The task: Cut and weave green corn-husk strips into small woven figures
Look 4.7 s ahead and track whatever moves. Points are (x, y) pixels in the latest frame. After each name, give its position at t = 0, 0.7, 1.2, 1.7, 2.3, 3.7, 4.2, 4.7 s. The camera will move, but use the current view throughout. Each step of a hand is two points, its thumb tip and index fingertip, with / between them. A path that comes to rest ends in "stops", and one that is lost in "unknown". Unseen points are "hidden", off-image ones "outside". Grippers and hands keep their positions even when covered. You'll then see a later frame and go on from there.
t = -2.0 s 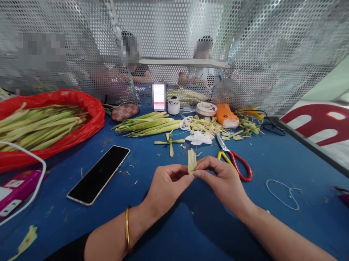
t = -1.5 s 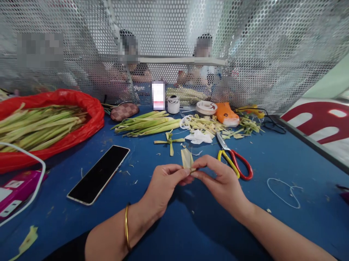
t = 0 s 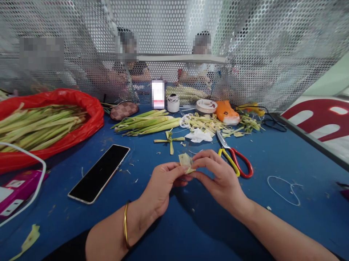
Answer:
small folded corn-husk piece: (186, 162) (190, 165) (192, 164) (189, 165) (188, 166) (188, 163) (180, 156) (169, 146)
red and yellow handled scissors: (232, 154) (232, 154) (232, 154) (232, 154) (232, 154) (232, 154) (226, 150) (210, 159)
left hand: (191, 166)/(191, 172) (195, 169)/(197, 172) (195, 169)/(197, 173) (192, 167)/(189, 169) (191, 168)/(189, 169) (192, 164)/(189, 162) (181, 156)/(179, 155) (171, 147)/(170, 145)
right hand: (195, 170)/(194, 170) (196, 167)/(196, 174) (191, 169)/(192, 170) (192, 170)/(193, 163) (194, 169)/(194, 173) (195, 163)/(198, 160) (232, 158)/(231, 152) (207, 174)/(203, 151)

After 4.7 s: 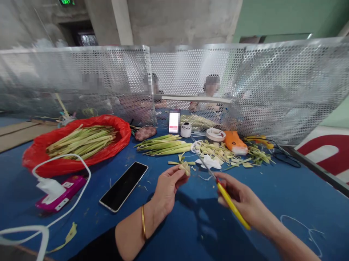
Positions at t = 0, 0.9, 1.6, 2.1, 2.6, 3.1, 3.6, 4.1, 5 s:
small folded corn-husk piece: (185, 168) (189, 171) (190, 176) (195, 182) (204, 198) (203, 194) (207, 192) (212, 184) (212, 191)
red and yellow handled scissors: (219, 184) (213, 198) (239, 173) (240, 183) (246, 185) stops
cross-shaped woven husk figure: (181, 162) (181, 162) (181, 162) (181, 162) (181, 162) (181, 162) (181, 162) (184, 159) (206, 189)
left hand: (187, 169)/(185, 167) (190, 174)/(181, 170) (192, 175)/(188, 172) (197, 181)/(192, 180) (207, 195)/(202, 194) (204, 192)/(201, 194) (196, 178)/(194, 179) (185, 159)/(183, 160) (206, 194)/(206, 185)
right hand: (217, 198)/(213, 176) (207, 206)/(205, 197) (236, 176)/(238, 170) (241, 185)/(242, 181) (205, 197)/(204, 199) (201, 196)/(203, 196) (206, 193)/(211, 196) (211, 182)/(213, 188) (214, 191)/(216, 195)

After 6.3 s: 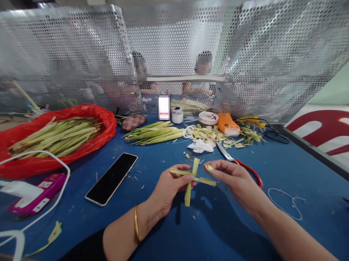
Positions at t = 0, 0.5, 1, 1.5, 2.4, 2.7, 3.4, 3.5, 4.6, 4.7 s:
small folded corn-husk piece: (208, 168) (201, 175) (194, 184) (196, 188) (197, 184) (193, 181) (198, 180) (198, 181) (204, 174) (203, 175)
cross-shaped woven husk figure: (192, 178) (195, 167) (191, 173) (198, 185) (198, 187) (194, 185) (197, 186) stops
left hand: (196, 176)/(190, 169) (178, 159)/(186, 166) (193, 172)/(193, 171) (199, 184)/(202, 184) (200, 182)/(201, 185) (195, 180)/(197, 183) (200, 188)/(201, 197) (200, 189)/(202, 198) (206, 185)/(199, 184) (205, 185)/(197, 185)
right hand: (210, 170)/(210, 173) (201, 177)/(204, 180) (198, 184)/(201, 188) (203, 182)/(202, 189) (205, 181)/(197, 183) (204, 186)/(193, 184) (199, 187)/(201, 187) (199, 187)/(204, 191) (201, 180)/(209, 189) (200, 180)/(207, 188)

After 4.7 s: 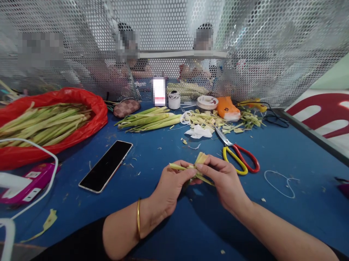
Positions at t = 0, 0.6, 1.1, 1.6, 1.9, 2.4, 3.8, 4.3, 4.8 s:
right hand: (197, 165)/(203, 173) (197, 162)/(202, 171) (196, 164)/(200, 171) (199, 164)/(203, 170) (196, 166)/(197, 166) (197, 171)/(196, 174) (199, 172)/(201, 179) (198, 169)/(202, 176) (194, 166)/(197, 171)

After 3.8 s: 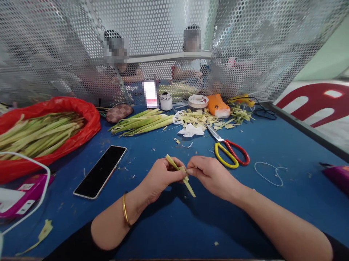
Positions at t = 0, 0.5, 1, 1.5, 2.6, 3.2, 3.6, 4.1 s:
cross-shaped woven husk figure: (183, 175) (183, 174) (179, 173) (177, 170) (174, 164) (174, 163) (172, 163) (181, 177)
thin white string: (270, 173) (270, 173) (270, 173) hidden (185, 154) (184, 161) (178, 161) (182, 169)
left hand: (190, 173)/(185, 171) (191, 172)/(187, 171) (186, 170)/(184, 171) (184, 169)/(179, 168) (177, 160)/(177, 159) (178, 160)/(176, 160) (181, 159)/(176, 161) (187, 175)/(183, 174)
right hand: (190, 169)/(193, 176) (189, 167)/(193, 174) (185, 165)/(188, 169) (234, 163)/(236, 160) (185, 155)/(185, 153) (185, 158)/(185, 157) (184, 160)/(188, 169) (186, 161)/(183, 167)

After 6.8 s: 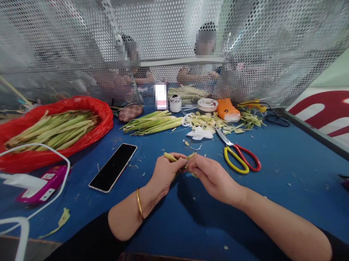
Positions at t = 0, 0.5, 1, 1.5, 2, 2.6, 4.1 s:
cross-shaped woven husk figure: (183, 163) (191, 177) (197, 177) (184, 165) (180, 165) (186, 169) (194, 183)
thin white string: (187, 166) (196, 169) (196, 168) (188, 164) (186, 167) (193, 161) (191, 172)
left hand: (190, 161)/(187, 160) (198, 176)/(197, 176) (197, 178)/(202, 178) (191, 159)/(187, 160) (192, 163)/(189, 162) (194, 162)/(193, 163) (188, 171)/(188, 174)
right hand: (194, 168)/(193, 175) (198, 159)/(195, 164) (193, 161)/(196, 168) (196, 163)/(196, 171) (193, 170)/(192, 177) (197, 154)/(195, 161) (198, 167)/(198, 173)

